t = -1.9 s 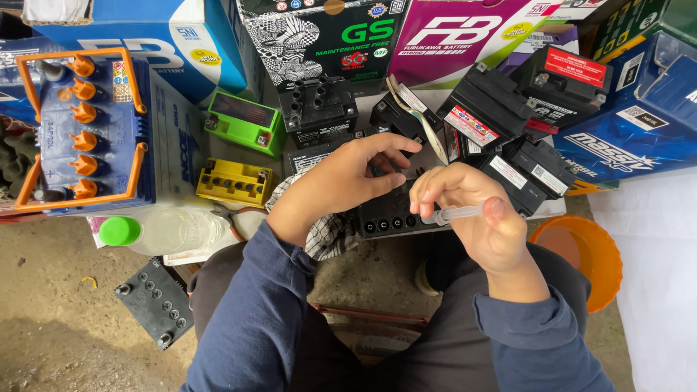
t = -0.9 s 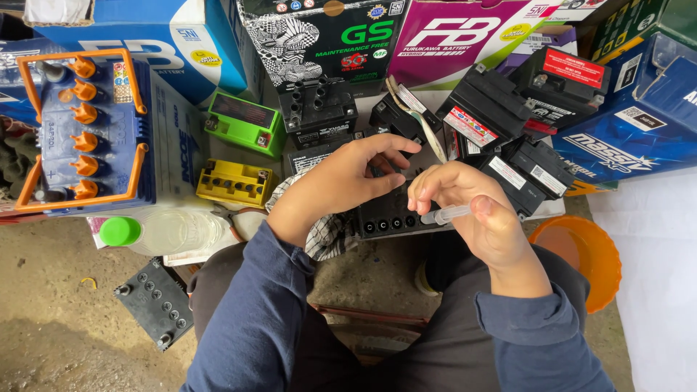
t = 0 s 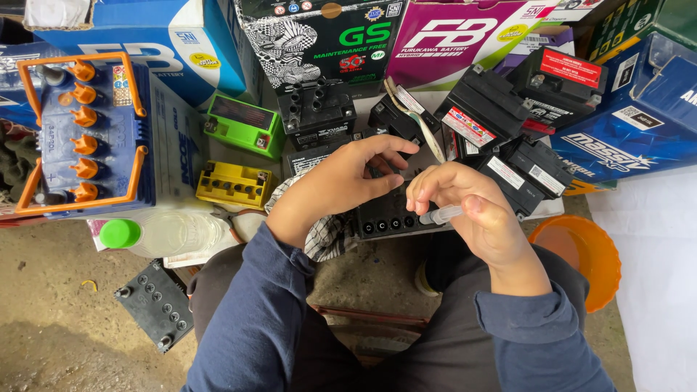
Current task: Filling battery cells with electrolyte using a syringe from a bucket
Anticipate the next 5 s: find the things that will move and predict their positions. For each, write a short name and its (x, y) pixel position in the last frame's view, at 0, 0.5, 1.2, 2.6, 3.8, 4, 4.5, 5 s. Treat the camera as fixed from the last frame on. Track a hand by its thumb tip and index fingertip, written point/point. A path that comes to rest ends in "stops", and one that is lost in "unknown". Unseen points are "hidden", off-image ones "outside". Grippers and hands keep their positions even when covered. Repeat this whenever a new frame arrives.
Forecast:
right hand: (466, 205)/(422, 201) (464, 205)/(422, 201) (461, 205)/(423, 201) (455, 202)/(419, 198) (448, 200)/(419, 197) (448, 200)/(419, 196) (445, 201)/(419, 197) (442, 202)/(417, 198)

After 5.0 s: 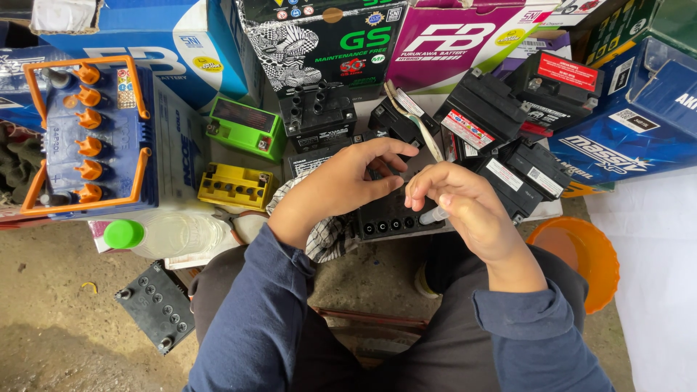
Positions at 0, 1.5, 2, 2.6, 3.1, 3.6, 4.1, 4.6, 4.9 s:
clear plastic syringe: (433, 216) hidden hidden (486, 197) (531, 223) (605, 284) (579, 285) (577, 282) (588, 281)
left hand: (401, 180)/(416, 153) (401, 180)/(415, 153) (400, 181)/(415, 154) (399, 183)/(412, 158) (419, 194)/(438, 185) (582, 338)/(608, 344) (569, 322)/(570, 312) (552, 311)/(546, 304) (556, 312)/(547, 303)
right hand: (440, 202)/(416, 198) (419, 187)/(422, 224) (449, 178)/(446, 215) (495, 200)/(487, 190) (575, 221)/(558, 194) (623, 299)/(626, 288) (580, 294)/(588, 289) (575, 290)/(583, 285) (584, 290)/(588, 284)

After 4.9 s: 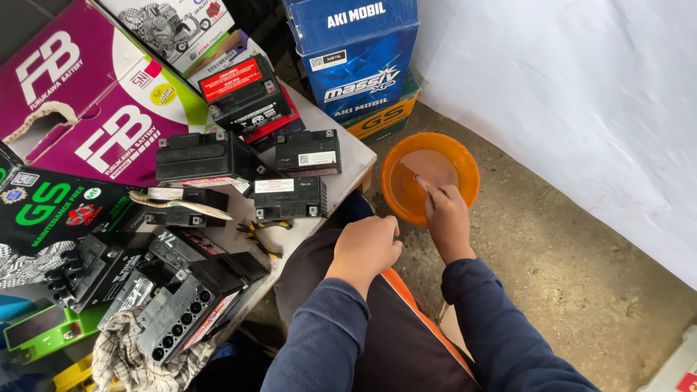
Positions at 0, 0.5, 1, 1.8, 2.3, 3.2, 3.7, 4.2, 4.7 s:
clear plastic syringe: (425, 184) (427, 188) (428, 187) (428, 189) (429, 191) (435, 188) (432, 186) (398, 187) (266, 294)
left hand: (395, 244)/(393, 237) (394, 244)/(392, 238) (392, 242)/(391, 236) (388, 243)/(393, 236) (387, 242)/(393, 237) (386, 241)/(390, 238) (385, 241)/(388, 237) (380, 215)/(378, 179) (259, 310)/(232, 284)
right hand: (428, 193)/(426, 185) (439, 199)/(429, 188) (442, 208)/(430, 189) (443, 212)/(431, 192) (450, 214)/(433, 192) (448, 193)/(445, 187) (440, 185)/(442, 183) (413, 189)/(415, 175) (289, 288)/(283, 280)

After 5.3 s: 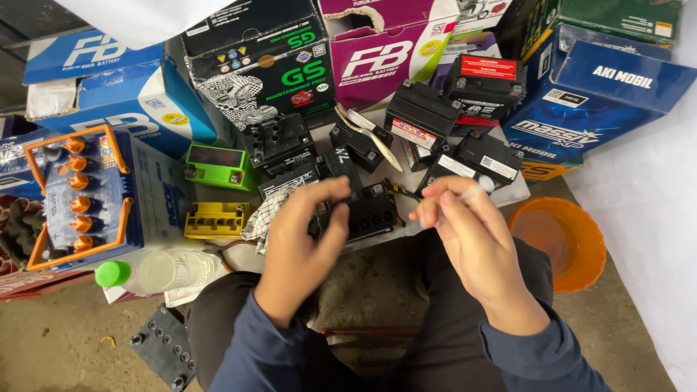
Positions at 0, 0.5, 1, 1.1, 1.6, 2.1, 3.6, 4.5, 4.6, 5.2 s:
clear plastic syringe: (457, 199) (387, 191) (396, 180) (393, 188) (382, 195) (373, 201) (375, 203) (380, 200) stops
left hand: (342, 208)/(344, 191) (356, 169)/(360, 149) (363, 165)/(368, 151) (362, 163)/(367, 151) (360, 164)/(365, 153) (360, 163)/(365, 150) (358, 160)/(366, 152) (372, 217)/(381, 199) stops
right hand: (448, 198)/(427, 195) (415, 151)/(393, 196) (373, 173)/(390, 204) (362, 182)/(387, 212) (407, 173)/(388, 217) (389, 180)/(350, 199) (379, 179)/(359, 190) (369, 202)/(369, 192) stops

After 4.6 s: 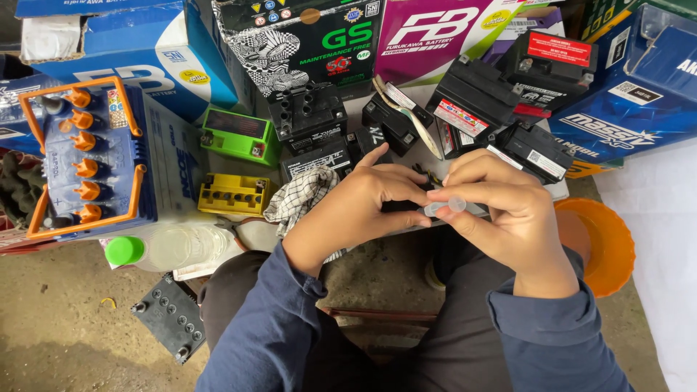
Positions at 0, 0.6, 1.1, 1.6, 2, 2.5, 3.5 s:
left hand: (429, 222)/(441, 207) (430, 225)/(438, 208) (424, 226)/(435, 212) (412, 213)/(430, 182) (374, 174)/(396, 154) (386, 181)/(408, 164) (382, 177)/(401, 163)
right hand: (434, 208)/(435, 197) (436, 210)/(440, 197) (443, 207)/(440, 191) (441, 210)/(426, 201) (446, 210)/(430, 199) (442, 189)/(427, 220) (458, 188)/(440, 210)

